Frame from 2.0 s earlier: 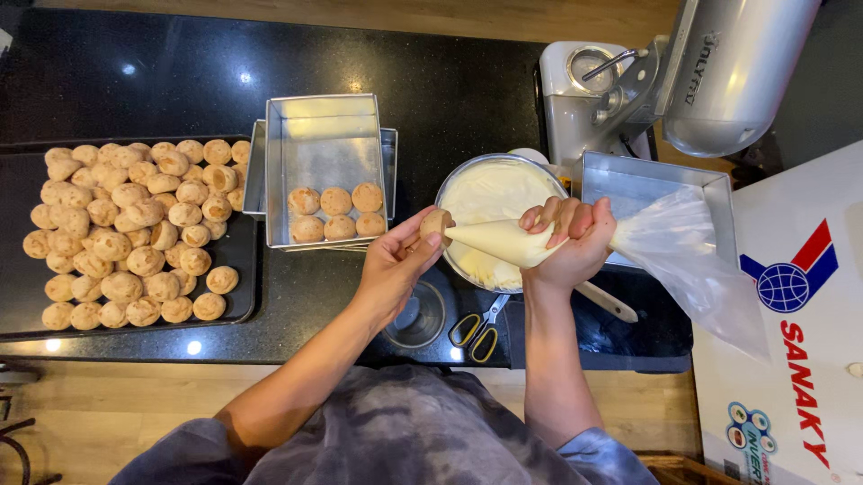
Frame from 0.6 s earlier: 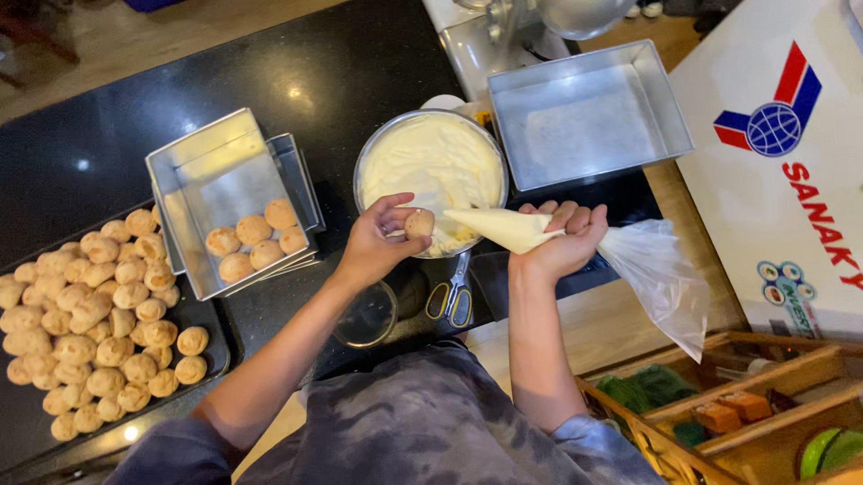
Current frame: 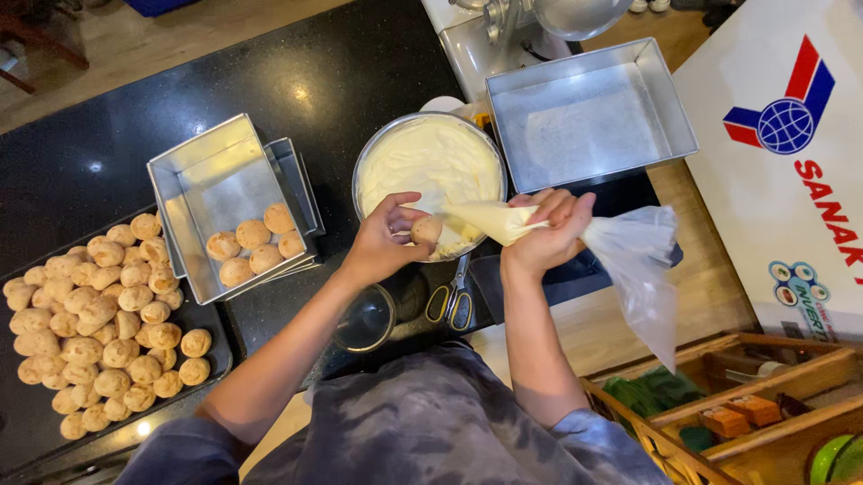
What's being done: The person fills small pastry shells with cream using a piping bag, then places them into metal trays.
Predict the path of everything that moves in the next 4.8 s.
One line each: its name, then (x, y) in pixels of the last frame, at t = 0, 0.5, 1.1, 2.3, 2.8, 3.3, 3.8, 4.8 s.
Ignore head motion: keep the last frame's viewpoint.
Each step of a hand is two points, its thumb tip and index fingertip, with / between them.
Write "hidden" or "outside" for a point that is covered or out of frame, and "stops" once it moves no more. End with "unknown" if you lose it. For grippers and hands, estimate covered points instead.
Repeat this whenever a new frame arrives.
clear piping bag of cream: (573, 232) (606, 256) (614, 258) (576, 240) (567, 267) (596, 269) (565, 266) (571, 266)
small round pastry shell: (426, 230) (442, 242) (385, 220) (415, 210) (386, 214) (255, 202) (287, 202) (287, 202)
left hand: (430, 250)/(419, 198) (436, 261)/(450, 227) (386, 235)/(387, 204) (410, 215)/(415, 197) (380, 222)/(381, 203) (275, 209)/(233, 186) (273, 212)/(256, 178) (357, 205)/(365, 205)
right hand: (595, 197)/(556, 225) (638, 224)/(594, 251) (648, 233)/(605, 259) (599, 209)/(566, 240) (590, 246)/(557, 270) (633, 244)/(596, 272) (592, 238)/(565, 270) (595, 236)/(563, 273)

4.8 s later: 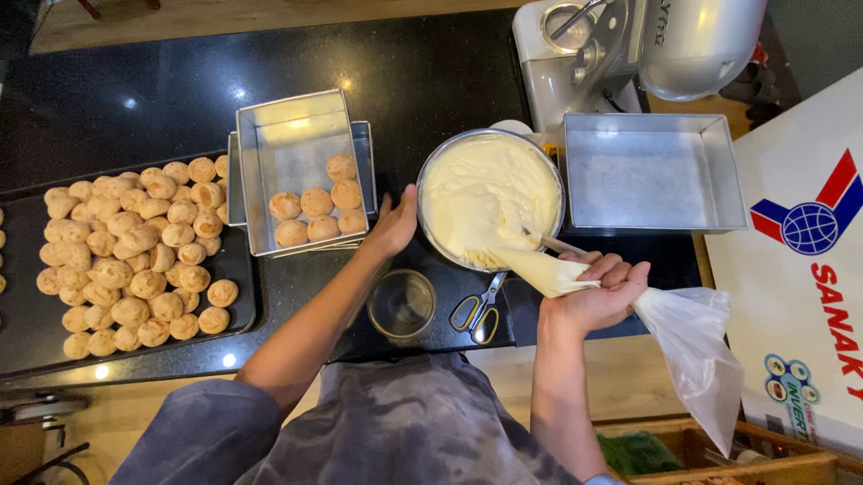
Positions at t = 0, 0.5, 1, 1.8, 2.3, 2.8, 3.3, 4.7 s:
clear piping bag of cream: (620, 290) (519, 191) (462, 145) (550, 195) (580, 213) (596, 281) (569, 233) (576, 218)
small round pastry shell: (213, 321) (213, 321) (213, 321) (213, 321) (213, 321) (205, 275) (398, 221) (418, 227)
left hand: (413, 189)/(413, 192) (490, 231)/(472, 146) (472, 117)/(501, 89) (257, 233)/(238, 218) (213, 310)/(196, 310) (200, 273)/(190, 268) (378, 223)/(390, 197) (408, 237)/(416, 204)
right hand: (651, 266)/(610, 294) (479, 185)/(484, 183) (481, 171)/(474, 153) (566, 179)/(546, 180) (610, 188)/(576, 208) (620, 261)/(576, 263) (610, 202)/(550, 241) (581, 167)/(547, 225)

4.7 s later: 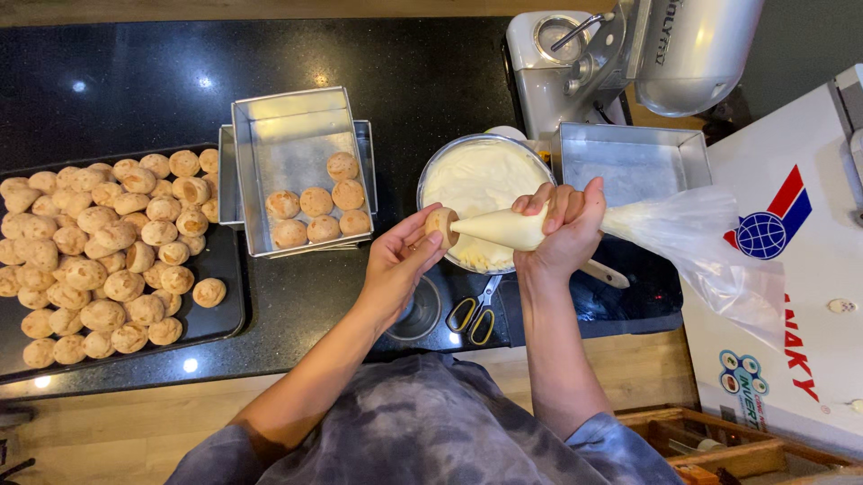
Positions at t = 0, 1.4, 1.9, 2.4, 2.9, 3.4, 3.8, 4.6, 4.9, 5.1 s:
clear piping bag of cream: (600, 226) (609, 231) (631, 238) (644, 244) (653, 253) (668, 275) (633, 272) (645, 291) (630, 269) (628, 269)
small round pastry shell: (440, 228) (455, 226) (478, 222) (495, 220) (516, 216) (513, 212) (511, 212) (487, 208) (496, 212) (500, 214)
left hand: (435, 237)/(439, 205) (450, 234)/(454, 206) (478, 226)/(481, 207) (497, 226)/(496, 204) (524, 226)/(520, 211) (522, 211)/(516, 203) (519, 205)/(516, 204) (486, 202)/(490, 201) (493, 205)/(500, 207) (497, 205)/(502, 210)
right hand: (607, 181)/(572, 231) (611, 191)/(581, 238) (629, 201)/(599, 240) (645, 210)/(613, 244) (662, 219)/(630, 248) (687, 243)/(648, 269) (645, 241)/(610, 266) (659, 259)/(615, 278) (648, 240)/(609, 260) (646, 241)/(606, 261)

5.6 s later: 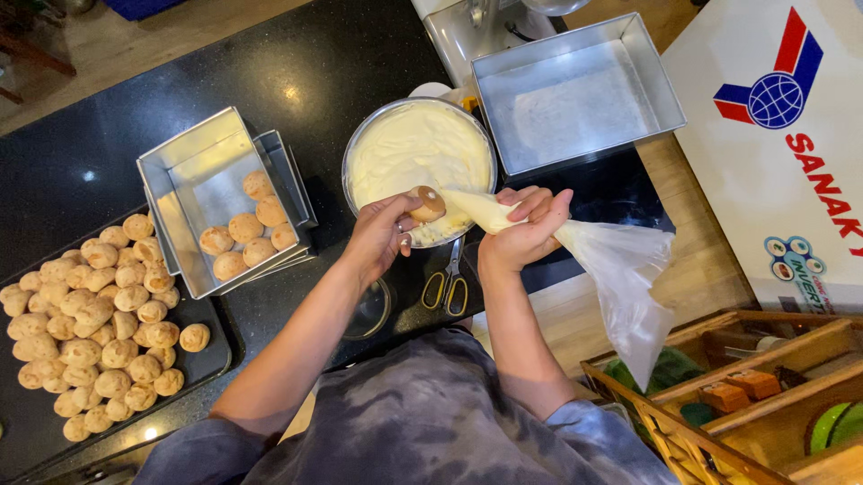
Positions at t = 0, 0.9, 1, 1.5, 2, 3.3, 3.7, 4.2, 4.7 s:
clear piping bag of cream: (561, 232) (550, 222) (544, 221) (563, 266) (549, 218) (562, 245) (559, 237) (576, 240) (571, 236)
small round pastry shell: (426, 203) (404, 204) (406, 206) (395, 202) (407, 209) hidden (251, 197) stops
left hand: (414, 200)/(426, 201) (392, 191)/(405, 202) (394, 191)/(406, 201) (379, 187)/(396, 194) (392, 200)/(407, 203) (112, 144)/(230, 128) (241, 154)/(313, 141) (270, 147)/(331, 139) (280, 133)/(331, 135)
right hand: (570, 194)/(534, 226) (547, 183)/(521, 225) (539, 183)/(515, 223) (559, 228)/(529, 251) (552, 178)/(519, 216) (573, 210)/(539, 244) (562, 199)/(533, 232) (578, 202)/(546, 234) (572, 197)/(541, 230)

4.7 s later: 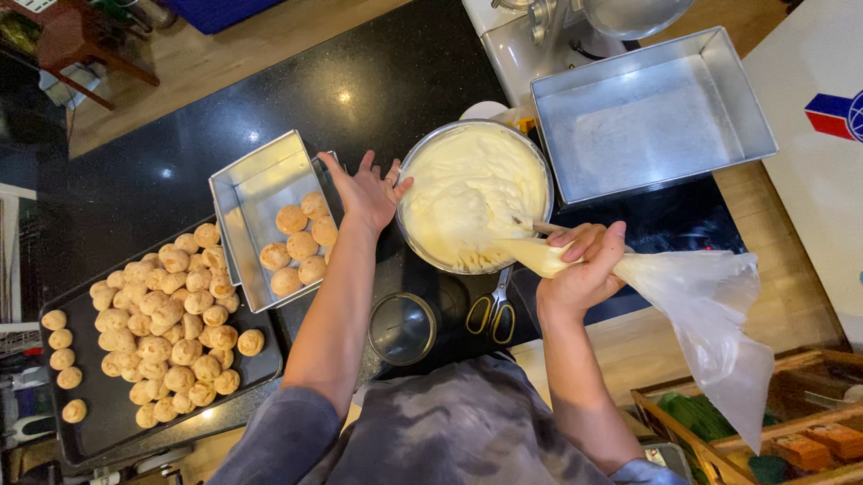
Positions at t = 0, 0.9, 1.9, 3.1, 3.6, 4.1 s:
clear piping bag of cream: (620, 268) (634, 277) (643, 277) (654, 281) (657, 284) (561, 224)
left hand: (319, 155)/(369, 152) (367, 123)/(374, 137) (341, 85)/(359, 99) (424, 108)/(423, 172) (295, 86)/(377, 112) (169, 338)/(187, 321)
right hand: (621, 226)/(586, 260) (640, 234)/(605, 270) (643, 235)/(606, 270) (663, 243)/(626, 279) (660, 241)/(627, 278) (561, 192)/(542, 231)

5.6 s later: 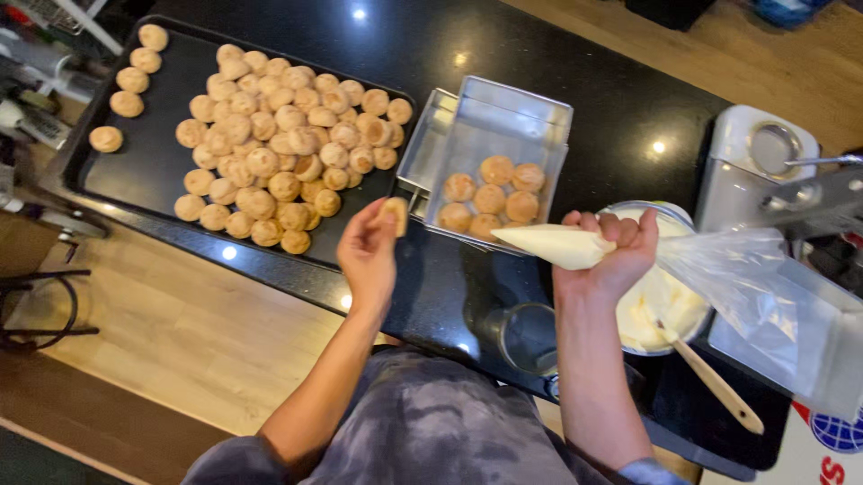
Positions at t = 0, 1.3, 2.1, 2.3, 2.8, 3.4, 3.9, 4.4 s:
clear piping bag of cream: (650, 252) (861, 380) (846, 375) (846, 375) (838, 379) (836, 395) (840, 412) (858, 452)
small round pastry shell: (394, 216) (636, 287) (645, 292) (647, 295) (648, 296) (655, 296) (664, 301) (630, 251)
left hand: (390, 218)/(383, 203) (656, 317)/(650, 277) (668, 321)/(666, 285) (672, 322)/(670, 289) (670, 325)/(669, 288) (676, 321)/(673, 293) (684, 322)/(687, 293) (651, 260)/(660, 240)
right hand: (660, 211)/(624, 249) outside/(818, 370) outside/(806, 368) (860, 332)/(808, 365) (855, 339)/(801, 371) (860, 368)/(802, 382) outside/(808, 396) outside/(828, 433)

